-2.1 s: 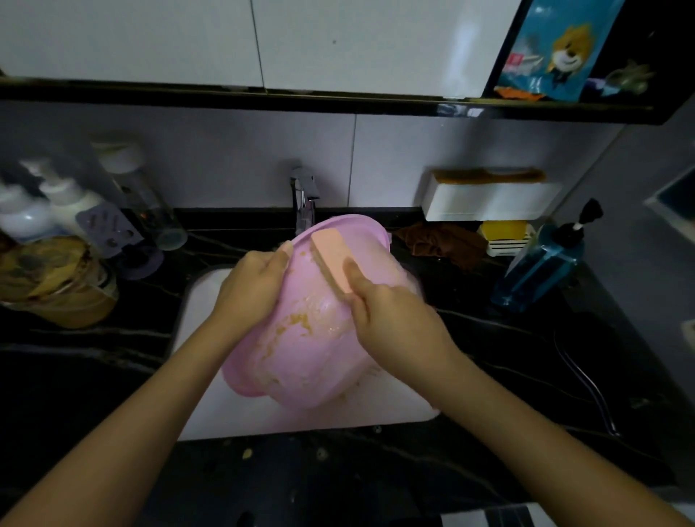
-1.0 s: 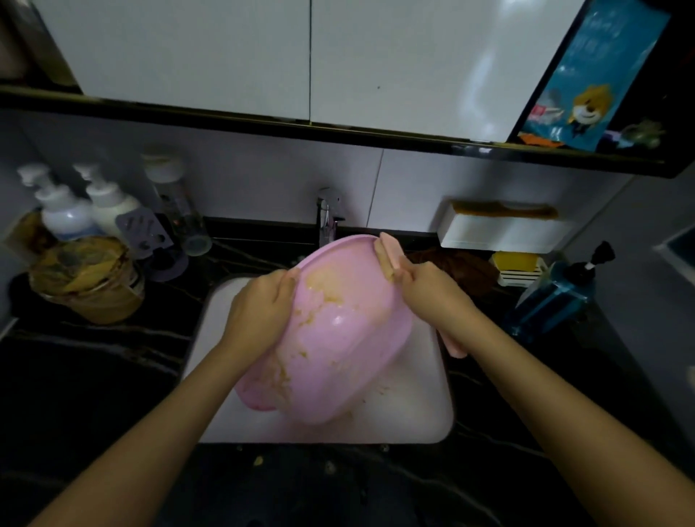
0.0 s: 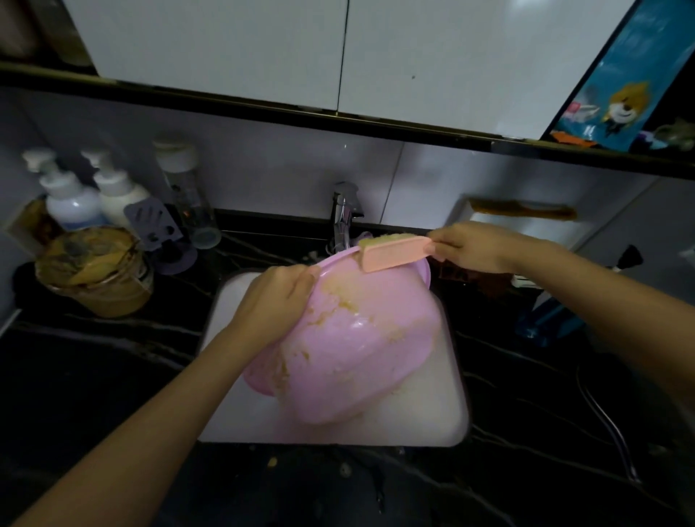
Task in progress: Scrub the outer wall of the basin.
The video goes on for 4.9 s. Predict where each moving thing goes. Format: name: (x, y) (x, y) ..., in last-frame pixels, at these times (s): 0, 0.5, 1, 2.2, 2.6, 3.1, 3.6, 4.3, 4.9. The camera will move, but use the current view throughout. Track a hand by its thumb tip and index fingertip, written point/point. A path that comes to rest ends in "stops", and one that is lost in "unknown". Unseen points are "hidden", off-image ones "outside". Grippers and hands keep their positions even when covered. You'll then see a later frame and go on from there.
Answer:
pink plastic basin: (347, 336) (353, 339) (354, 328) (357, 331) (361, 331) (368, 331) (368, 323) (360, 337) (359, 332)
peach long-handled scrub brush: (424, 249) (413, 255) (427, 249) (420, 317) (442, 298) (409, 355) (410, 307) (438, 306) (439, 304)
left hand: (313, 266)/(302, 297) (321, 268)/(308, 297) (325, 255)/(310, 286) (335, 257)/(318, 297) (341, 260)/(323, 298) (346, 267)/(324, 303) (287, 339)/(287, 357) (333, 283)/(326, 309) (341, 272)/(330, 303)
right hand: (424, 248)/(433, 262) (415, 254)/(416, 261) (423, 248)/(429, 263) (428, 312)/(411, 274) (447, 305)/(443, 264) (413, 383)/(408, 333) (413, 309)/(410, 263) (439, 312)/(433, 278) (442, 306)/(439, 270)

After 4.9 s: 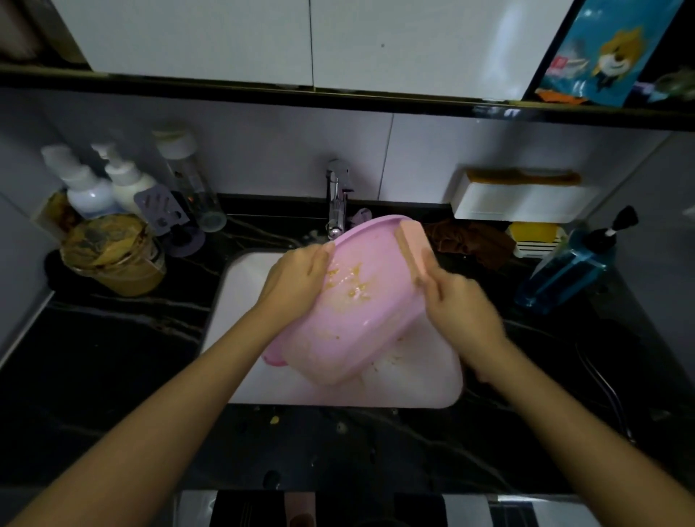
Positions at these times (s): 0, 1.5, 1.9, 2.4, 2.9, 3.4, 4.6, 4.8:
peach long-handled scrub brush: (425, 272) (375, 341) (352, 342) (392, 301) (431, 274) (388, 296) (406, 275) (380, 298)
left hand: (327, 243)/(318, 273) (299, 246)/(289, 283) (316, 248)/(318, 283) (316, 256)/(310, 273) (290, 283)/(294, 310) (303, 253)/(305, 281) (324, 236)/(316, 272) (321, 238)/(313, 272)
right hand: (426, 273)/(425, 239) (358, 359)/(390, 318) (343, 362)/(359, 312) (383, 311)/(388, 265) (422, 268)/(428, 243) (391, 308)/(381, 267) (400, 276)/(402, 236) (384, 306)/(378, 260)

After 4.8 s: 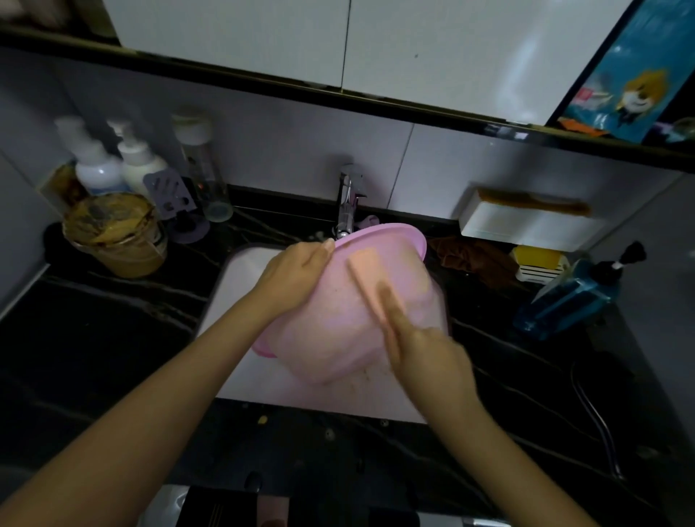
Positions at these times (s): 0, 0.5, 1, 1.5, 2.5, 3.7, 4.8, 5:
pink plastic basin: (345, 304) (344, 303) (313, 304) (315, 298) (323, 291) (339, 295) stops
peach long-handled scrub brush: (384, 306) (425, 276) (422, 267) (433, 252) (431, 287) (380, 363) (338, 377) (337, 381)
left hand: (330, 239)/(318, 272) (301, 276)/(295, 272) (269, 239)/(267, 258) (273, 224)/(262, 248) (250, 241)/(245, 268) (272, 244)/(269, 271) (265, 261)/(263, 281) (262, 258)/(261, 275)
right hand: (387, 315)/(386, 268) (421, 278)/(423, 248) (433, 276)/(407, 243) (445, 257)/(419, 236) (436, 276)/(424, 266) (377, 361)/(397, 341) (335, 388)/(330, 370) (327, 387)/(328, 372)

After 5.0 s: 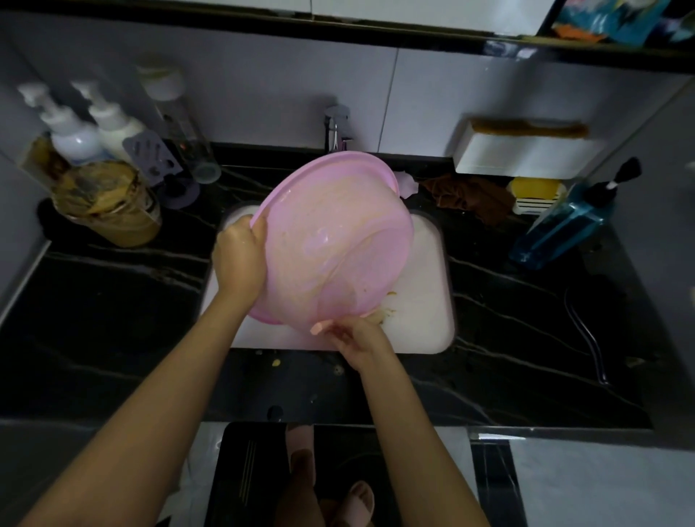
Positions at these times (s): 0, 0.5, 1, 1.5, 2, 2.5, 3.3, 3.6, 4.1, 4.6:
pink plastic basin: (331, 242) (312, 243) (312, 244) (318, 246) (316, 242) (316, 245) (310, 242) (321, 234) (333, 235) (339, 247)
peach long-handled scrub brush: (342, 323) (404, 338) (352, 311) (369, 322) (316, 343) (339, 328) (358, 291) (384, 238) (410, 215) (379, 212)
left hand: (254, 212)/(256, 230) (232, 219)/(242, 240) (224, 232)/(236, 261) (232, 237)/(245, 261) (230, 239)/(238, 267) (232, 241)/(235, 274) (227, 256)/(233, 236) (252, 222)/(252, 202) (270, 167)/(264, 203) (276, 198)/(269, 238)
right hand: (333, 329)/(333, 316) (400, 365)/(406, 340) (339, 332)/(364, 298) (352, 324)/(371, 308) (297, 361)/(319, 327) (309, 342)/(327, 328) (349, 307)/(351, 274) (379, 249)/(389, 219) (410, 223)/(409, 195) (389, 224)/(378, 184)

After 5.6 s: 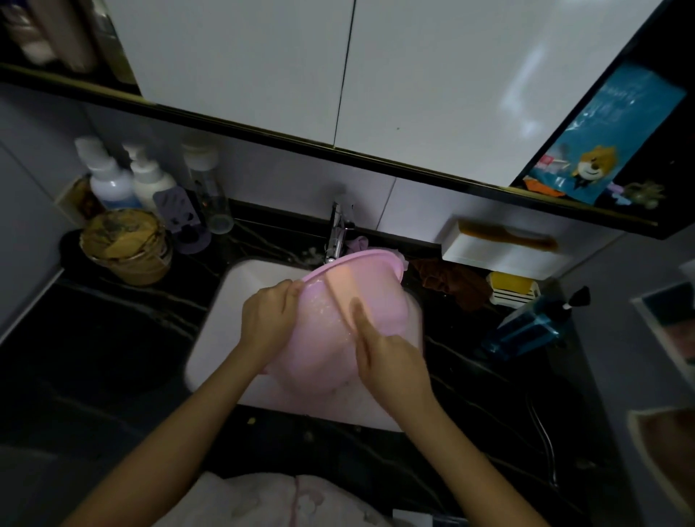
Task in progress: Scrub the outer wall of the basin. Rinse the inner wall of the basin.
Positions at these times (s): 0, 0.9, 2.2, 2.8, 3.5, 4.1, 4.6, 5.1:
pink plastic basin: (338, 321) (344, 337) (309, 342) stops
peach long-handled scrub brush: (352, 313) (477, 321) (411, 353) (412, 352) (399, 353) (397, 352) (395, 362) (400, 378)
left hand: (294, 281)/(295, 291) (292, 398)/(312, 401) (350, 221)/(350, 231) (348, 217)/(346, 221) (350, 209)/(349, 213) (347, 209)/(345, 216) (313, 254)/(320, 256) (343, 278)/(348, 278)
right hand: (358, 333)/(356, 290) (473, 330)/(486, 293) (400, 367)/(396, 356) (397, 361)/(395, 351) (384, 365)/(385, 354) (383, 365)/(383, 351) (381, 374)/(382, 361) (386, 386)/(385, 379)

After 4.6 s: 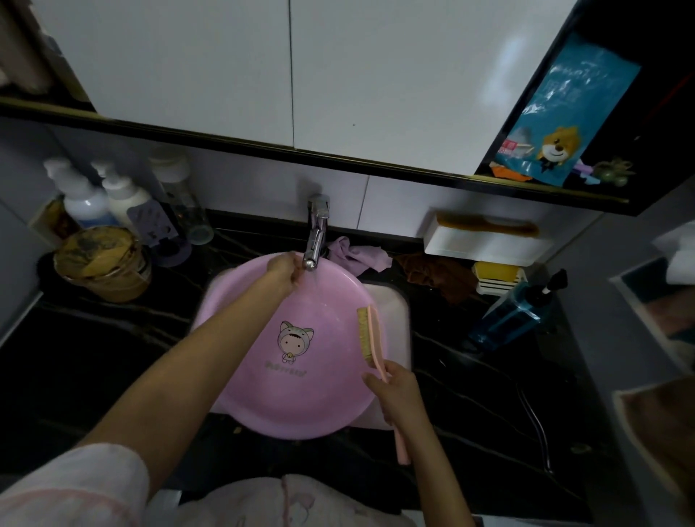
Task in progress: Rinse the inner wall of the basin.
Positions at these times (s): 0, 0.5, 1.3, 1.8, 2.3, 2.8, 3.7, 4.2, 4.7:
pink plastic basin: (290, 347) (290, 347) (290, 347) (290, 347) (294, 339) (291, 329) (270, 323) stops
peach long-handled scrub brush: (378, 360) (385, 376) (384, 378) (386, 384) (355, 330) (359, 337) (329, 343) (323, 312) (325, 295)
left hand: (293, 258)/(299, 259) (327, 280)/(330, 280) (328, 273)/(324, 284) (318, 302)/(316, 311) (219, 328)/(205, 307) (218, 310)/(222, 275) (213, 270)/(233, 238) (217, 271)/(234, 243) (219, 270)/(232, 245)
right hand: (365, 373)/(365, 360) (372, 385)/(370, 378) (374, 380)/(372, 384) (380, 395)/(371, 378) (366, 333)/(358, 323) (367, 336)/(364, 332) (346, 344)/(333, 341) (335, 313)/(324, 308) (340, 297)/(328, 293)

